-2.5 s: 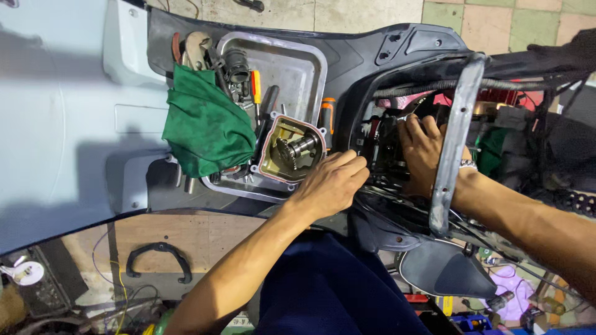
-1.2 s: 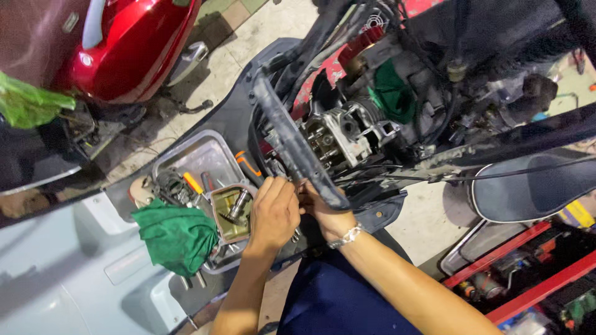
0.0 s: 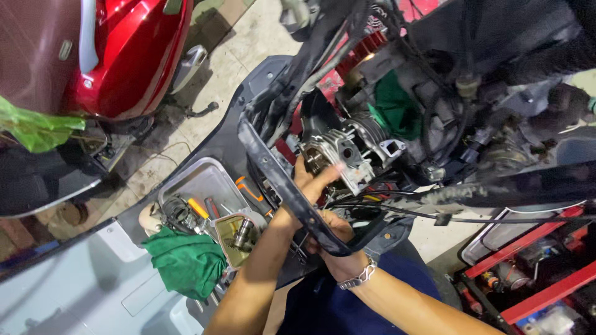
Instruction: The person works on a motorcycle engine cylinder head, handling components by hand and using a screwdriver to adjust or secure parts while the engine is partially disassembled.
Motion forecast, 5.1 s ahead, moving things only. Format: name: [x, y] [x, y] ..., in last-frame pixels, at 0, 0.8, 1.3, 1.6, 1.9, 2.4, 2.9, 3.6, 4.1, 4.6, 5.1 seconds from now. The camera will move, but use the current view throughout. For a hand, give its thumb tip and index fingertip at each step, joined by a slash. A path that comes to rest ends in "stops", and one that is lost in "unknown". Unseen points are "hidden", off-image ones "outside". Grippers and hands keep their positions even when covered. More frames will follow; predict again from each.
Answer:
thin metal rod tool: hidden [325, 208] [328, 208] [330, 206] [332, 210] [323, 226] [332, 212] hidden hidden hidden [321, 203]
left hand: [338, 167]/[315, 149] [346, 170]/[325, 155] [352, 169]/[338, 156] [340, 176]/[327, 164] [331, 194]/[327, 195] [338, 168]/[308, 156] [356, 163]/[348, 155] [331, 174]/[334, 185] [329, 188]/[325, 176] [324, 195]/[326, 185] [339, 191]/[347, 189]
right hand: [324, 217]/[314, 225] [316, 212]/[307, 225] [317, 213]/[310, 228] [317, 213]/[309, 228] [325, 216]/[313, 227] [326, 211]/[314, 224] [326, 213]/[313, 224] [327, 211]/[314, 220] [334, 212]/[318, 214] [328, 219]/[321, 227] [327, 218]/[328, 226]

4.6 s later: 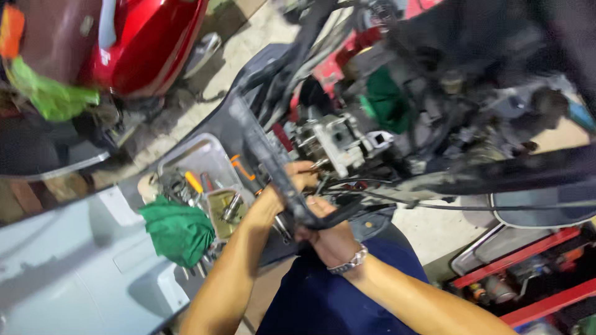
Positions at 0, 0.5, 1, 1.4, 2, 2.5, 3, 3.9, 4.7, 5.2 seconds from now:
silver engine cylinder head: [332, 146] [332, 146] [332, 146] [332, 146] [332, 146] [336, 148] [336, 147] [321, 152] [322, 155] [313, 154]
thin metal rod tool: hidden [307, 188] [314, 198] [316, 205] [310, 201] [308, 197] [295, 191] [291, 192] [298, 191] [303, 198]
left hand: [313, 183]/[317, 174] [327, 180]/[335, 179] [325, 183]/[329, 171] [323, 179]/[325, 164] [316, 192]/[318, 182] [335, 138]/[301, 108] [331, 144]/[303, 121] [315, 151]/[321, 143] [318, 153]/[303, 135] [296, 182]/[302, 180]
right hand: [310, 202]/[302, 209] [309, 202]/[309, 209] [314, 201]/[314, 209] [316, 199]/[313, 206] [309, 200]/[303, 206] [308, 196]/[303, 203] [295, 182]/[287, 188] [291, 184]/[285, 188] [296, 182]/[290, 190] [303, 188]/[295, 194]

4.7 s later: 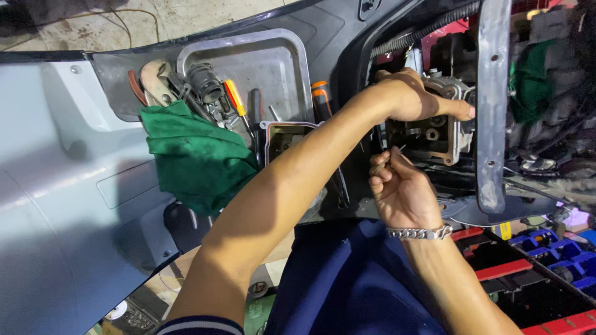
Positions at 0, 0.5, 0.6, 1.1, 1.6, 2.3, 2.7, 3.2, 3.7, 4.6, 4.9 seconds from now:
silver engine cylinder head: [434, 121] [421, 116] [421, 116] [421, 116] [421, 116] [421, 116] [421, 116] [421, 116] [417, 115] [413, 122] [397, 121]
thin metal rod tool: [389, 158] [407, 171] [410, 173] hidden hidden [483, 265] [403, 237] [257, 130] [281, 78] stops
left hand: [467, 120]/[404, 85] [405, 148]/[400, 146] [401, 155]/[405, 142] [401, 169]/[405, 140] [404, 157]/[403, 155] [416, 197]/[416, 181] [425, 226]/[422, 228] [293, 156]/[272, 139] [460, 127]/[389, 88] [439, 129]/[392, 87] [432, 130]/[387, 89]
right hand: [396, 146]/[386, 155] [416, 160]/[406, 165] [420, 159]/[409, 166] [425, 157]/[418, 166] [394, 181]/[374, 179] [508, 297]/[495, 291] [453, 285]/[440, 279] [456, 267]/[445, 244] [482, 197]/[473, 170] [469, 178]/[461, 160] [441, 152]/[413, 141]

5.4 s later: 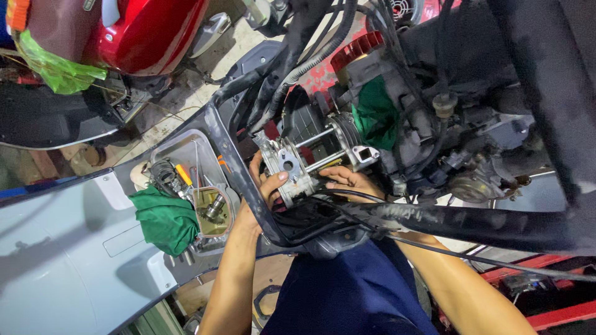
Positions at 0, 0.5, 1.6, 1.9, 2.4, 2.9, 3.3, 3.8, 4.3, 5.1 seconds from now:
thin metal rod tool: [197, 166] [197, 166] [197, 166] [197, 166] [197, 166] [190, 171] [182, 176] hidden hidden [280, 206]
left hand: [284, 176]/[264, 149] [277, 190]/[270, 199] [273, 203]/[275, 189] [275, 206]/[281, 190] [294, 216]/[300, 195] [192, 186]/[184, 187] [177, 187]/[179, 187] [251, 191]/[249, 189] [273, 188]/[266, 190] [265, 206]/[262, 200]
right hand: [328, 188]/[319, 173] [339, 195]/[329, 166] [333, 201]/[314, 174] [338, 210]/[319, 194] [332, 205]/[310, 184] [338, 196]/[317, 182] [331, 190]/[314, 177] [330, 196]/[308, 178] [327, 200]/[309, 169] [328, 198]/[312, 179]

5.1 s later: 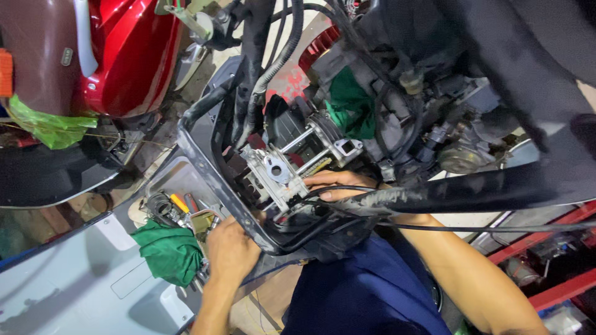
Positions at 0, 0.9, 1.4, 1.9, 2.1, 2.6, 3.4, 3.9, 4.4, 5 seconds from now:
silver engine cylinder head: [274, 177] [239, 214] [270, 177] [276, 176] [277, 174] [292, 168] [299, 154] [300, 157] [292, 160] [292, 160]
thin metal rod tool: [277, 217] [254, 221] [259, 214] [263, 214] [263, 214] [256, 222] [275, 220] [261, 235] [265, 239] [259, 237]
left hand: [262, 220]/[258, 215] [246, 230]/[239, 231] [246, 224]/[242, 225] [247, 225]/[244, 225] [246, 226]/[242, 223] [242, 235]/[236, 235] [305, 172]/[279, 139] [306, 174]/[277, 138] [283, 183]/[274, 162] [295, 198]/[291, 193]
right hand: [324, 199]/[305, 184] [318, 320]/[289, 286] [259, 185]/[228, 171] [296, 182]/[247, 161] [285, 174]/[239, 162] [273, 222]/[267, 222] [275, 213]/[267, 226] [275, 212]/[269, 224] [283, 213]/[277, 222] [276, 214]/[271, 220]

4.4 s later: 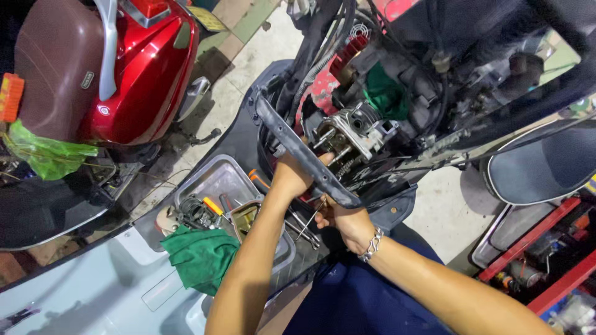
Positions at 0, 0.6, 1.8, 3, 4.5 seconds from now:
steel camshaft with sprocket: hidden [253, 220] [253, 220] [258, 210] [303, 155]
left hand: [330, 160]/[317, 147] [339, 176]/[332, 174] [328, 175]/[319, 169] [248, 214]/[244, 212] [306, 162]/[302, 168]
right hand: [327, 192]/[322, 202] [322, 192]/[315, 200] [225, 276]/[215, 258] [341, 171]/[329, 162] [338, 170]/[323, 160]

